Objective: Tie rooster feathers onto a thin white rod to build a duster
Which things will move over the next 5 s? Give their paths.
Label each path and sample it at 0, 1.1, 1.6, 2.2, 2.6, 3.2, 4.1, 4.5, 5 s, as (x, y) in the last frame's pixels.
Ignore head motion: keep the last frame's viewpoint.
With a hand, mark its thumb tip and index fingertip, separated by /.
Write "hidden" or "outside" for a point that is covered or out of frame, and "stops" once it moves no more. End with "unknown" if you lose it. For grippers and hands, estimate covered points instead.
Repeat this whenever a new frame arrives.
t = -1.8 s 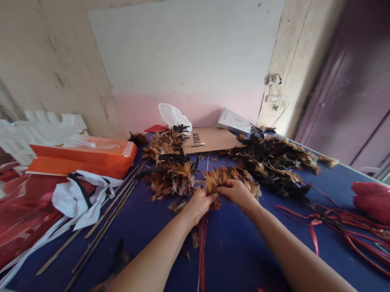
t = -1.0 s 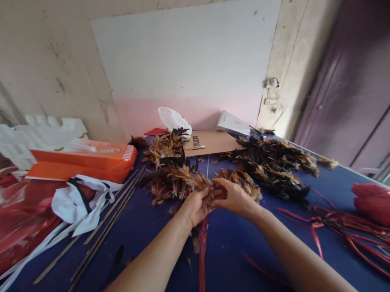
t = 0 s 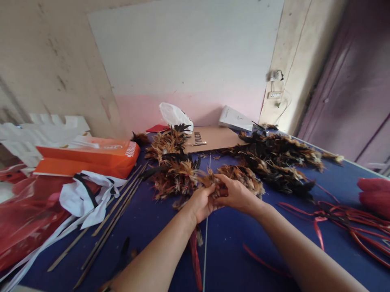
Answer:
small bunch of brown rooster feathers: (209, 182) (214, 178) (210, 175) (215, 179) (219, 179) (223, 177) (225, 178) (215, 177) (211, 178)
left hand: (217, 185)/(223, 186) (224, 189)/(227, 195) (211, 183)/(207, 186) (221, 192)/(218, 198) (227, 195)/(222, 205) (229, 195)/(227, 204) (229, 195)/(230, 201) (219, 186)/(222, 189) (216, 185)/(219, 186)
right hand: (219, 200)/(214, 176) (221, 188)/(224, 192) (228, 178)/(231, 180) (216, 187)/(223, 190) (216, 193)/(220, 191) (217, 187)/(223, 191) (221, 188)/(227, 191) (221, 185)/(220, 176) (220, 195)/(215, 178)

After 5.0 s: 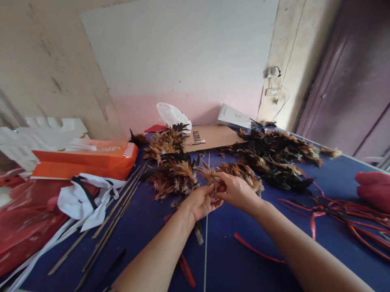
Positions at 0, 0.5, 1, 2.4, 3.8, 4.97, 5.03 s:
small bunch of brown rooster feathers: (210, 177) (211, 176) (214, 177) (209, 178) (213, 177) (222, 175) (222, 175)
left hand: (215, 184)/(218, 185) (217, 184)/(218, 188) (224, 189)/(226, 193) (214, 184)/(219, 184) (219, 187)/(220, 189) (225, 190)/(224, 199) (225, 191)/(224, 199)
right hand: (219, 194)/(214, 176) (219, 187)/(219, 180) (220, 183)/(221, 185) (219, 195)/(213, 177) (223, 182)/(225, 186) (218, 186)/(223, 190) (219, 186)/(224, 190)

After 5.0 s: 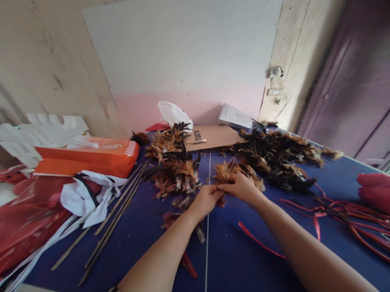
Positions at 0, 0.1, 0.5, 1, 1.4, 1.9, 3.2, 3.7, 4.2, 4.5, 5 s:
small bunch of brown rooster feathers: (224, 174) (224, 174) (225, 175) (225, 177) (202, 167) (213, 172) (202, 168) (205, 170) (206, 172) (210, 173) (212, 175)
left hand: (227, 189)/(226, 198) (227, 190)/(226, 198) (226, 191)/(228, 197) (222, 191)/(222, 200) (208, 178)/(210, 179) (216, 182)/(220, 182) (209, 177)/(209, 179) (210, 178)/(212, 180) (212, 180)/(215, 181) (214, 182)/(218, 183) (219, 184)/(219, 182)
right hand: (220, 185)/(224, 189) (220, 185)/(225, 189) (222, 184)/(230, 191) (225, 177)/(228, 180) (238, 166)/(242, 169) (224, 173)/(224, 177) (232, 183)/(234, 185) (235, 187)/(236, 190) (232, 179)/(233, 183) (228, 176)/(230, 179) (223, 183)/(221, 185)

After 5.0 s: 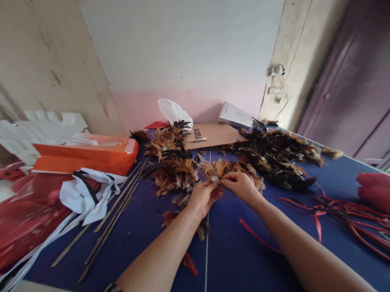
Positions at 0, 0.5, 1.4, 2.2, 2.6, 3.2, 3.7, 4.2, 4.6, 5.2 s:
small bunch of brown rooster feathers: (213, 173) (214, 172) (217, 171) (208, 167) (193, 166) (212, 170) (210, 171) (189, 164) (190, 163) (185, 164)
short red plastic twine strip: (188, 260) (188, 260) (188, 260) (188, 260) (188, 260) (188, 260) (188, 260) (188, 260) (184, 247) (212, 167)
left hand: (219, 182)/(219, 180) (218, 181)/(218, 181) (221, 182)/(221, 182) (217, 178)/(217, 179) (206, 173)/(207, 172) (218, 180)/(220, 182) (219, 181)/(220, 183) (199, 170)/(202, 170) (201, 171)/(203, 171) (198, 168)/(198, 168)
right hand: (223, 181)/(222, 183) (222, 182)/(220, 183) (221, 180)/(221, 179) (220, 181)/(220, 187) (224, 201)/(229, 208) (219, 188)/(222, 187) (219, 187)/(222, 187) (204, 214)/(202, 218) (196, 246)/(194, 247) (227, 171)/(228, 174)

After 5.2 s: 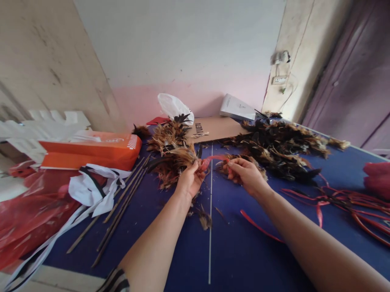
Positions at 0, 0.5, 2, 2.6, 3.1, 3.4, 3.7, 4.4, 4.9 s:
small bunch of brown rooster feathers: (186, 157) (191, 156) (213, 160) (214, 161) (205, 158) (173, 154) (165, 145) (205, 161) (208, 161)
short red plastic twine strip: (213, 159) (210, 162) (221, 180) (219, 184) (215, 179) (206, 165) (200, 176) (206, 222) (206, 222)
left hand: (199, 162)/(200, 161) (204, 163)/(205, 162) (221, 172)/(223, 173) (222, 172)/(223, 177) (215, 166)/(217, 167) (186, 160)/(186, 158) (177, 155)/(177, 149) (212, 171)/(215, 171) (215, 172)/(217, 171)
right hand: (229, 163)/(230, 167) (221, 179)/(221, 180) (225, 168)/(226, 171) (225, 172)/(225, 174) (227, 175)/(226, 175) (247, 161)/(249, 162) (227, 166)/(226, 167) (218, 172)/(219, 169) (221, 174)/(223, 178)

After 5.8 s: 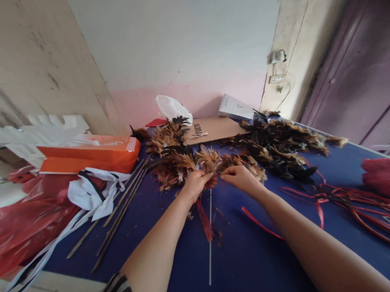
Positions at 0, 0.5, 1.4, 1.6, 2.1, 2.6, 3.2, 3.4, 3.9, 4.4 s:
small bunch of brown rooster feathers: (209, 161) (218, 164) (233, 164) (221, 161) (223, 166) (237, 182) (221, 160) (221, 160) (234, 184) (215, 160)
left hand: (216, 173)/(216, 177) (219, 176)/(218, 182) (228, 179)/(229, 186) (219, 171)/(219, 178) (216, 180)/(221, 186) (230, 181)/(232, 189) (215, 170)/(216, 178) (215, 171)/(217, 179) (226, 186)/(225, 194) (217, 171)/(216, 174)
right hand: (223, 176)/(222, 179) (222, 175)/(222, 179) (230, 173)/(232, 179) (222, 177)/(224, 183) (221, 180)/(222, 183) (230, 172)/(230, 178) (220, 176)/(219, 183) (219, 177)/(218, 186) (226, 176)/(225, 181) (220, 172)/(219, 178)

